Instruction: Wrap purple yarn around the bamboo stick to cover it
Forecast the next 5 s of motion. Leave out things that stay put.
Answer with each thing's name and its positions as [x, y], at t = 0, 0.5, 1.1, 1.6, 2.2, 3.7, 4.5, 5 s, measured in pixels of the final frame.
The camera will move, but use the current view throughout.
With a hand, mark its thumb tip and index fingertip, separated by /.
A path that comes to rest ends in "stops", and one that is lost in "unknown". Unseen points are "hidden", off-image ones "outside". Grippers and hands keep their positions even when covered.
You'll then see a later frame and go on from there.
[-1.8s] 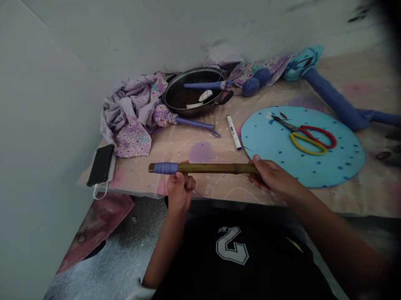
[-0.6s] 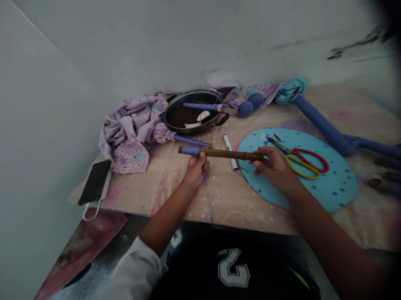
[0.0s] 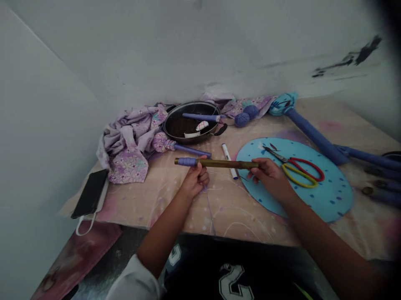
bamboo stick partly wrapped in purple yarn: [217, 163] [216, 168] [217, 166] [215, 166] [214, 168] [209, 169] [204, 166] [203, 166]
left hand: [201, 164]/[205, 160] [204, 167]/[204, 163] stops
right hand: [251, 167]/[253, 165] [251, 166]/[251, 176] [247, 173]/[249, 163] [245, 173]/[246, 166] [246, 173]/[246, 169] [241, 178]/[240, 167] [238, 163]/[237, 167] [233, 165]/[234, 165]

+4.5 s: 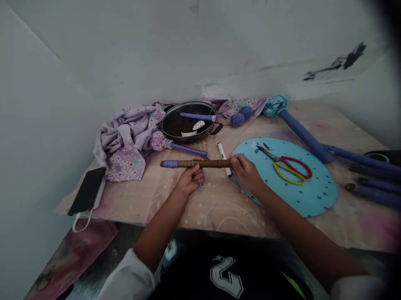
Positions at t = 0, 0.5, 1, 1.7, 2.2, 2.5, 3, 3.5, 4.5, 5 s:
bamboo stick partly wrapped in purple yarn: [200, 164] [199, 164] [201, 164] [201, 163] [198, 165] [195, 162] stops
left hand: [200, 166]/[200, 162] [202, 167]/[201, 162] [203, 167]/[201, 162] [203, 167]/[203, 164] [203, 167]/[202, 162] [204, 168]/[205, 164] [202, 168]/[205, 164] [203, 168]/[205, 163] [206, 170]/[208, 164] [205, 171]/[208, 166]
right hand: [232, 161]/[231, 165] [228, 163]/[229, 163] [229, 165]/[229, 156] [232, 161]/[229, 171] [230, 160]/[225, 170] [227, 164]/[226, 168] [221, 170]/[220, 165] [222, 168]/[223, 169] [222, 164]/[220, 172] [221, 166]/[221, 177]

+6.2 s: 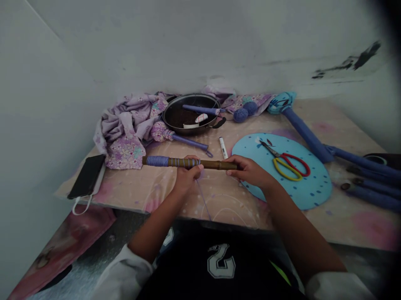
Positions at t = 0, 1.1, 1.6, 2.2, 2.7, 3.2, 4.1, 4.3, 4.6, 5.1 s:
bamboo stick partly wrapped in purple yarn: [191, 163] [187, 177] [185, 178] [190, 185] [192, 189] [199, 195] [173, 186] [175, 185] [175, 187] [171, 193]
left hand: [202, 166]/[196, 161] [201, 176]/[192, 173] [195, 178]/[186, 174] [201, 184]/[193, 180] [201, 189]/[191, 184] [203, 200]/[194, 191] [179, 189]/[168, 183] [180, 188]/[169, 180] [178, 186]/[167, 184] [172, 190]/[162, 187]
right hand: [226, 173]/[223, 166] [224, 180]/[221, 172] [224, 179]/[221, 171] [222, 177]/[218, 170] [203, 165]/[207, 169] [202, 165]/[206, 169] [201, 174]/[202, 174] [210, 178]/[209, 174] [209, 189]/[211, 187] [208, 211]/[211, 209]

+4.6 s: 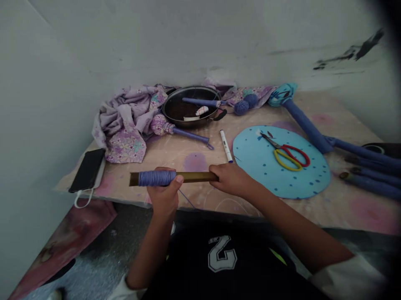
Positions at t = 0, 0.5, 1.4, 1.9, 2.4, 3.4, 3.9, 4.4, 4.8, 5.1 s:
bamboo stick partly wrapped in purple yarn: [178, 178] [174, 182] [184, 173] [194, 173] [197, 175] [200, 174] [198, 176] [198, 174] [199, 174] [196, 176]
left hand: [182, 175]/[170, 174] [176, 179]/[166, 177] [189, 171]/[186, 168] [181, 171]/[185, 173] [193, 177]/[189, 174] [190, 176]/[187, 169] [188, 179]/[186, 173] [193, 178]/[190, 172] [193, 178]/[190, 172] [190, 180]/[189, 173]
right hand: [212, 180]/[213, 178] [211, 200]/[214, 198] [221, 177]/[220, 163] [237, 171]/[238, 164] [237, 159]/[239, 168] [237, 169]/[239, 166] [237, 163]/[229, 168] [234, 171]/[236, 161] [235, 172]/[237, 168] [235, 166]/[229, 169]

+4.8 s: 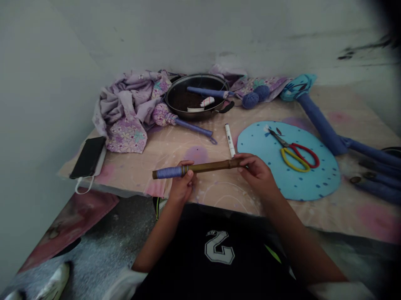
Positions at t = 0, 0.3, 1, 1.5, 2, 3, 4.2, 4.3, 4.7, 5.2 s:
bamboo stick partly wrapped in purple yarn: [200, 168] [196, 171] [193, 171] [191, 173] [194, 163] [190, 166] [184, 168] stops
left hand: [192, 173]/[191, 166] [190, 174]/[189, 167] [193, 175]/[187, 168] [194, 177]/[188, 170] [193, 164]/[187, 173] [190, 169]/[190, 161] [187, 169]/[188, 165] [188, 170]/[189, 164] [193, 171]/[189, 165] [194, 173]/[188, 166]
right hand: [237, 169]/[240, 165] [238, 162]/[231, 165] [236, 168]/[236, 161] [233, 167]/[229, 164] [230, 179]/[232, 173] [228, 172]/[228, 170] [225, 174]/[221, 163] [228, 169]/[222, 164] [230, 165]/[224, 158] [231, 161]/[222, 161]

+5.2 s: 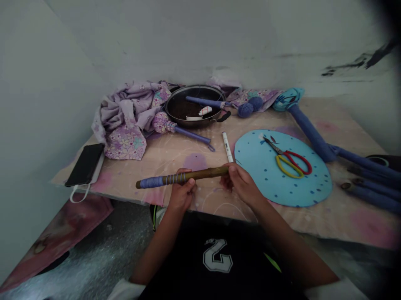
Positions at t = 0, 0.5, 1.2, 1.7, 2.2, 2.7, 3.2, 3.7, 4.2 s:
bamboo stick partly wrapped in purple yarn: [185, 177] [180, 179] [180, 179] [181, 200] [190, 202] [192, 202] [195, 193] [198, 181] [196, 177]
left hand: [194, 181]/[187, 174] [193, 180]/[187, 175] [192, 180]/[188, 174] [204, 197]/[196, 192] [202, 200]/[194, 194] [197, 205]/[189, 200] [190, 196]/[181, 188] [184, 183]/[190, 180] [185, 180]/[189, 182]
right hand: [229, 169]/[221, 169] [223, 174]/[220, 170] [218, 185]/[219, 183] [218, 192]/[217, 189] [225, 186]/[222, 185] [231, 189]/[224, 187] [231, 191]/[227, 181] [240, 186]/[238, 176] [236, 186]/[236, 185]

